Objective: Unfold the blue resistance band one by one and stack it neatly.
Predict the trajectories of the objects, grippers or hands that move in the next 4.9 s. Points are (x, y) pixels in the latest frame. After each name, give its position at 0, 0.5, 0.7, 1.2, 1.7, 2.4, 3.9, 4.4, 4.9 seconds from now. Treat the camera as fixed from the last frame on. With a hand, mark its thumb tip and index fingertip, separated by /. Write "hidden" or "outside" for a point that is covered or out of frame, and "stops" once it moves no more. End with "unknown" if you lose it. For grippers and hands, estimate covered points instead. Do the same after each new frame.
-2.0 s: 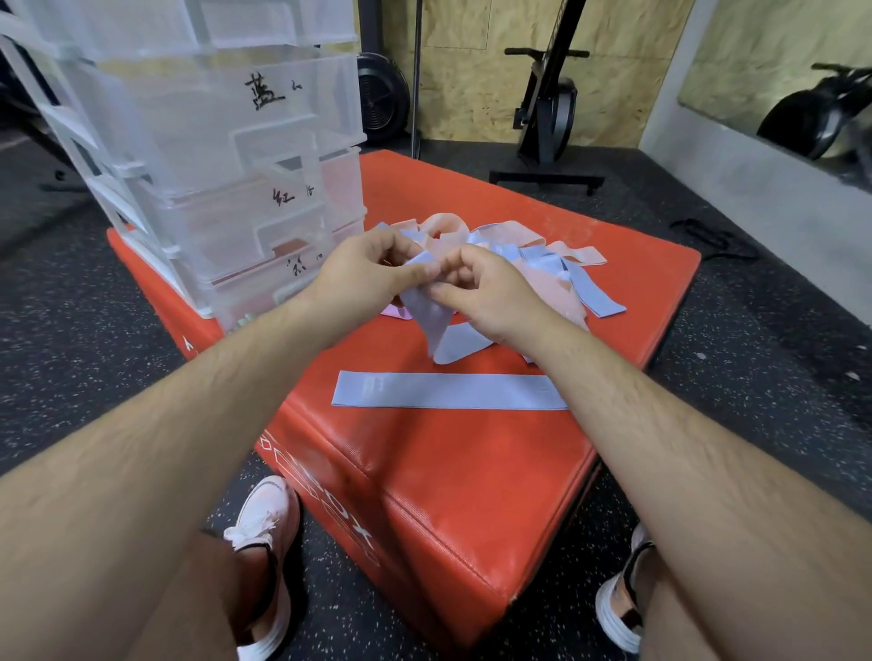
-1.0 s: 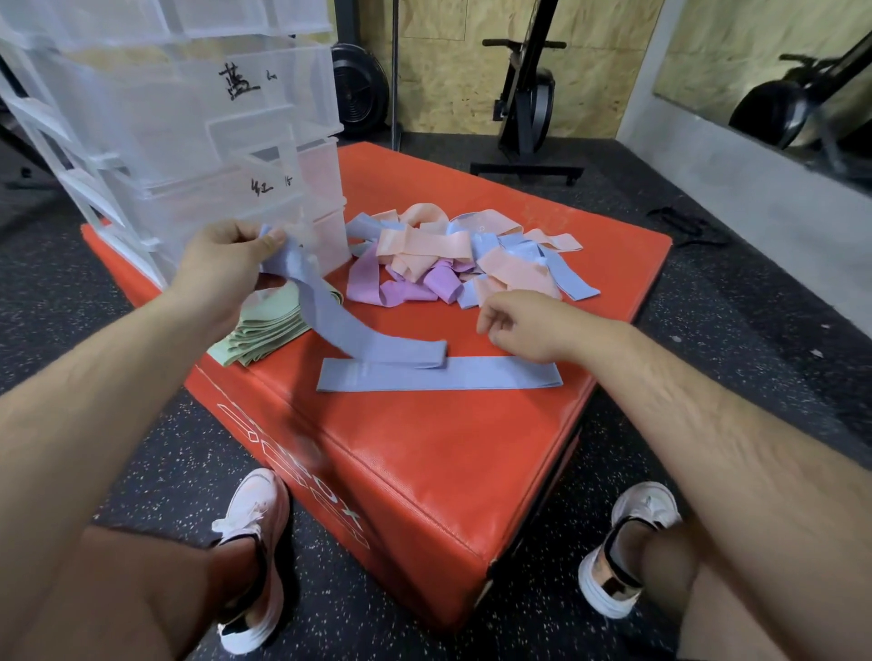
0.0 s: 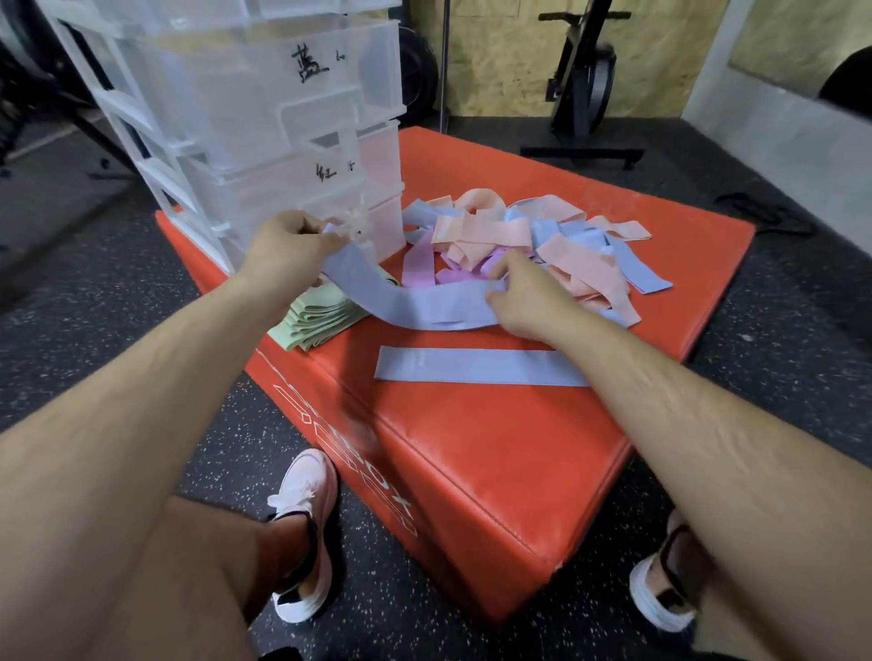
blue resistance band: (409, 307) (506, 339) (516, 363) (512, 374) (521, 363) stops
blue resistance band: (593, 322) (593, 322) (593, 322) (593, 322) (593, 322) (594, 210) (496, 288) (483, 275) (513, 305)
left hand: (343, 230)/(332, 239) (393, 310)/(370, 314) (407, 338)/(381, 338) (408, 350)/(375, 337) (488, 318)/(484, 317) (578, 223)/(569, 212) (479, 224)/(460, 236) (423, 211)/(417, 217) (411, 269)/(408, 281)
right hand: (495, 291)/(496, 276) (614, 334)/(625, 299) (625, 355)/(623, 329) (611, 367)/(612, 364) (607, 347)/(592, 340) (633, 206)/(601, 181) (485, 286)/(490, 282) (529, 320)/(530, 317) (576, 311)/(589, 287)

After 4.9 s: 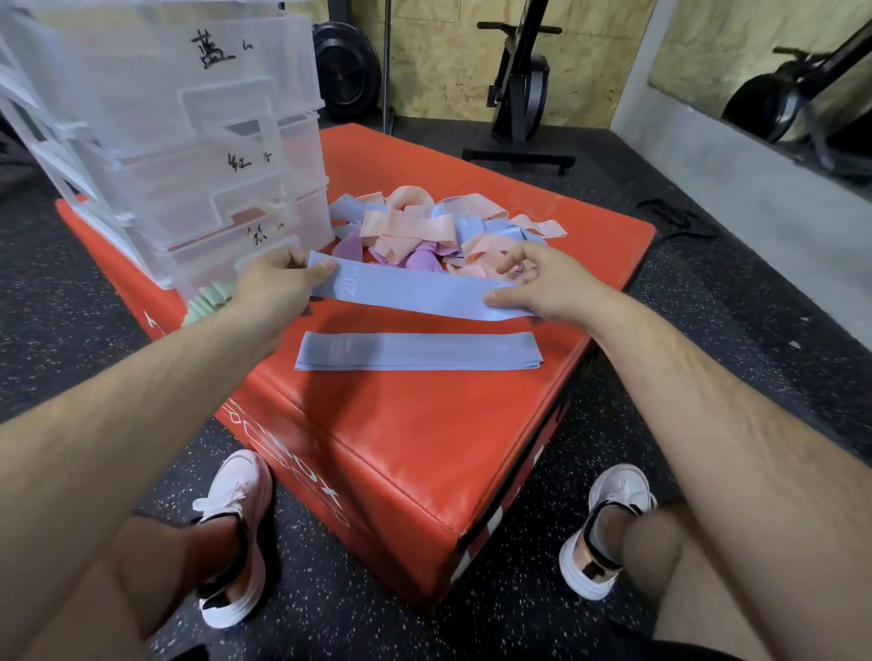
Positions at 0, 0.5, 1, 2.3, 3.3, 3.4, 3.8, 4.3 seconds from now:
blue resistance band: (420, 290) (415, 346) (419, 349) (410, 343) stops
blue resistance band: hidden hidden hidden (424, 235) (389, 228) (390, 227) (393, 250) (419, 304)
left hand: (330, 259)/(327, 271) (326, 319)/(308, 325) (328, 339)/(309, 319) (396, 269)/(397, 227) (370, 187)/(362, 206) (364, 182)/(360, 204) (320, 191)/(318, 209) (315, 285)/(291, 290)
right hand: (487, 298)/(500, 276) (528, 343)/(514, 322) (522, 352)/(516, 348) (406, 263)/(396, 263) (401, 222)/(400, 231) (395, 226)/(399, 230) (425, 286)/(440, 277) (526, 314)/(526, 302)

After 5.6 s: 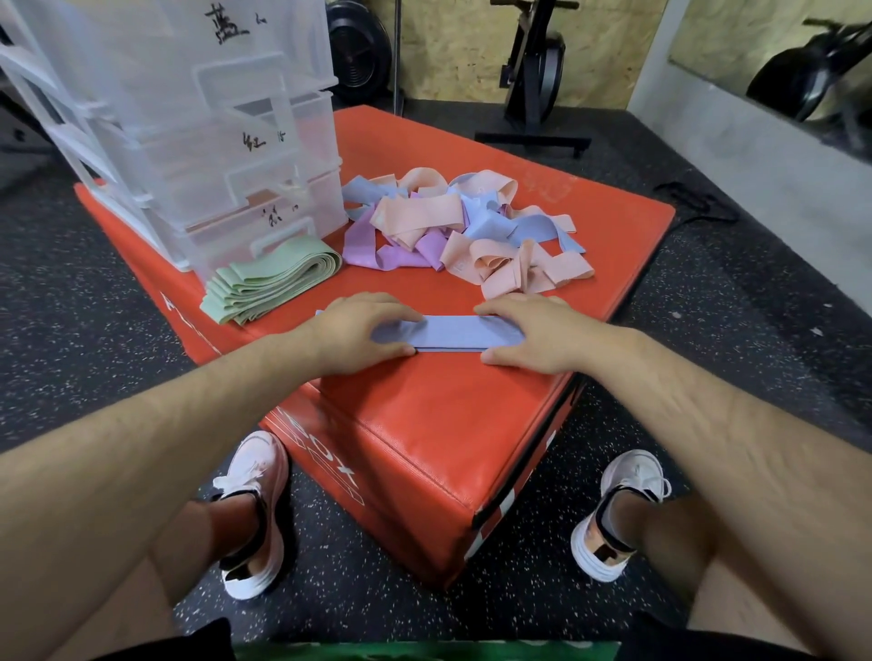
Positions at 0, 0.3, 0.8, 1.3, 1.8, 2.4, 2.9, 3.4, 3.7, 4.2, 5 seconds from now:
blue resistance band: (447, 331) (446, 327) (436, 285) stops
blue resistance band: (482, 218) (482, 218) (482, 218) (482, 218) (471, 209) (489, 176) (462, 240) (479, 273) (479, 271) (454, 269) (445, 278)
left hand: (416, 348)/(422, 321) (418, 347)/(420, 324) (489, 257)/(484, 227) (459, 254)/(467, 227) (448, 256)/(457, 232) (428, 184)/(435, 172) (451, 205)/(451, 186) (463, 229)/(468, 208) (467, 173)/(467, 195) (457, 202)/(458, 220) (448, 210)/(436, 210)
right hand: (480, 354)/(476, 314) (474, 349)/(472, 319) (494, 232)/(485, 224) (488, 238)/(479, 226) (482, 224)/(478, 198) (529, 164)/(499, 116) (525, 251)/(492, 255) (493, 213)/(499, 189) (481, 233)/(470, 217) (467, 198)/(478, 175) (438, 228)/(443, 240)

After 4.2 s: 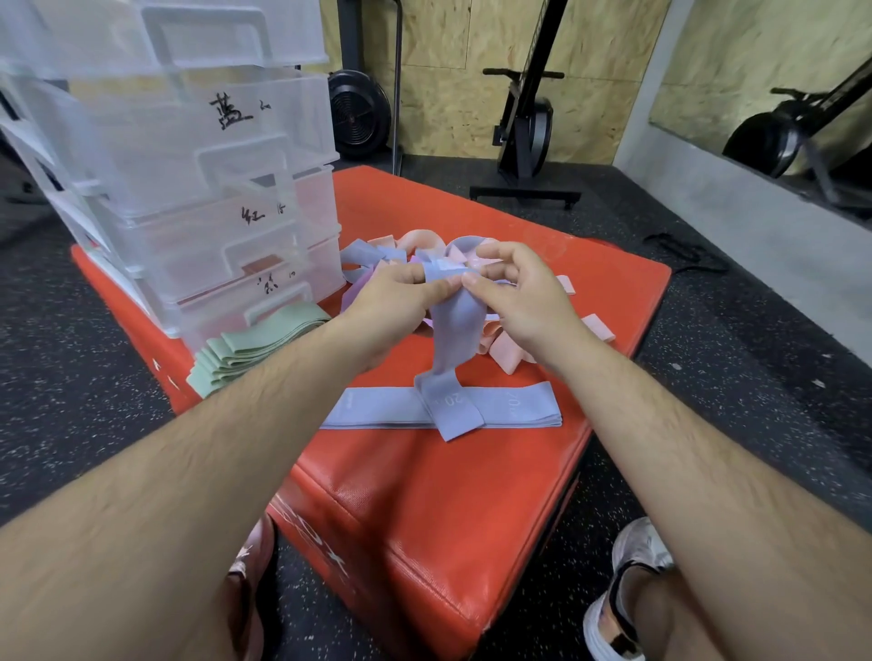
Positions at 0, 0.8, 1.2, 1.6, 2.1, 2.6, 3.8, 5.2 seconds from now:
blue resistance band: (454, 338) (444, 350) (460, 344) (435, 336) (432, 401) (428, 411) (436, 405) (436, 405)
blue resistance band: hidden hidden hidden (501, 304) (501, 304) (501, 304) (522, 275) (445, 324)
left hand: (457, 278)/(459, 293) (448, 287)/(436, 286) (400, 275)/(392, 282) (324, 281)/(314, 288) (333, 370)/(316, 376) (333, 392)/(309, 381) (459, 325)/(466, 303) (439, 299)/(426, 296)
right hand: (468, 273)/(478, 250) (438, 303)/(444, 313) (441, 335)/(437, 329) (507, 363)/(514, 356) (548, 395)/(538, 374) (535, 406)/(535, 401) (497, 305)/(497, 318) (441, 315)/(449, 314)

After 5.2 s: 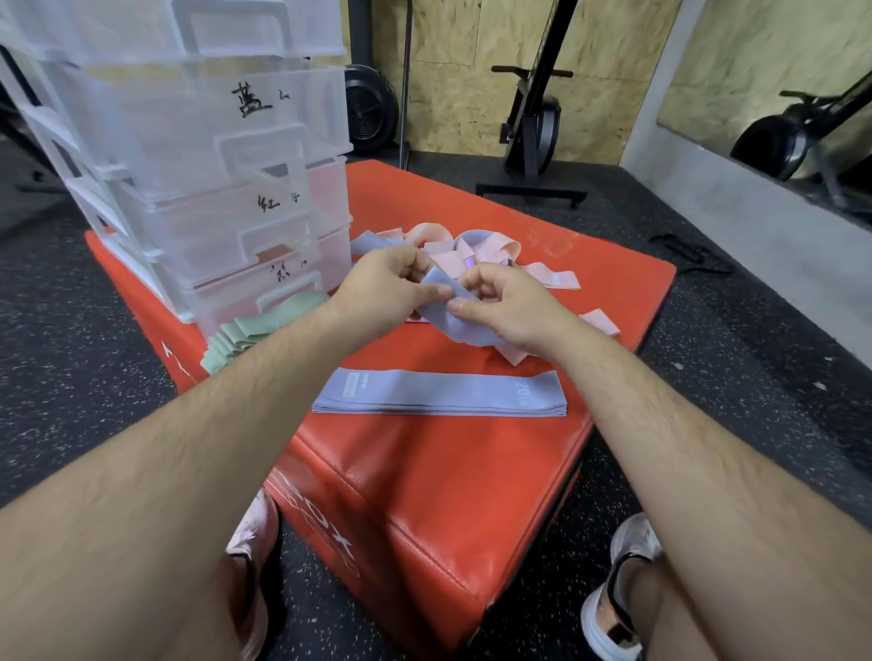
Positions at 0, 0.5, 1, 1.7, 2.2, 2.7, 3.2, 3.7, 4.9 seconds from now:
blue resistance band: (455, 312) (437, 298) (442, 298) (439, 393) stops
blue resistance band: hidden (497, 273) (497, 273) (497, 273) (497, 273) (497, 273) (493, 272) (489, 213) (494, 228)
left hand: (449, 288)/(436, 285) (380, 264)/(370, 263) (336, 278)/(319, 275) (334, 376)/(322, 361) (334, 368)/(338, 370) (433, 313)/(437, 299) (445, 294)/(451, 291) (458, 252)/(445, 231) (479, 270)/(462, 285)
right hand: (451, 305)/(459, 304) (502, 338)/(505, 331) (559, 312)/(560, 309) (552, 396)/(551, 385) (545, 369)/(545, 374) (487, 297)/(480, 288) (490, 288)/(484, 288) (521, 174)/(507, 151) (518, 219)/(524, 171)

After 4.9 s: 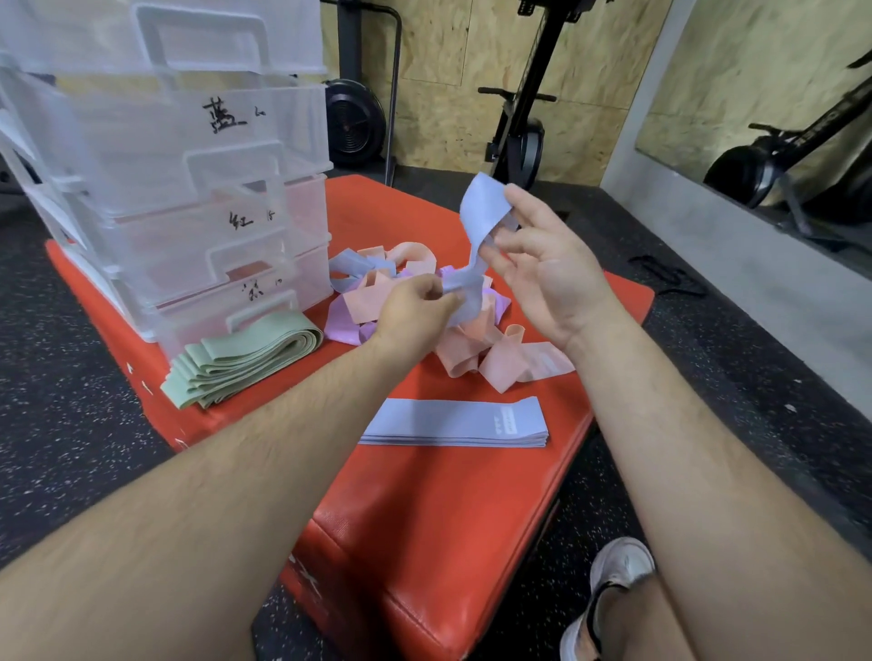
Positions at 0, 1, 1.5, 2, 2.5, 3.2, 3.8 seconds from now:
blue resistance band: (476, 252) (469, 283) (473, 342) (453, 351) (431, 342) (425, 348) (427, 362)
left hand: (459, 296)/(441, 310) (454, 283)/(447, 242) (444, 251)/(446, 262) (423, 277)/(418, 287) (332, 285)/(329, 290) (318, 320)/(313, 333) (322, 352)/(318, 357)
right hand: (499, 247)/(506, 198) (530, 207)/(530, 196) (459, 267)/(463, 251) (422, 321)/(431, 315) (472, 389)/(488, 375) (567, 386)/(548, 365) (571, 383)/(549, 366)

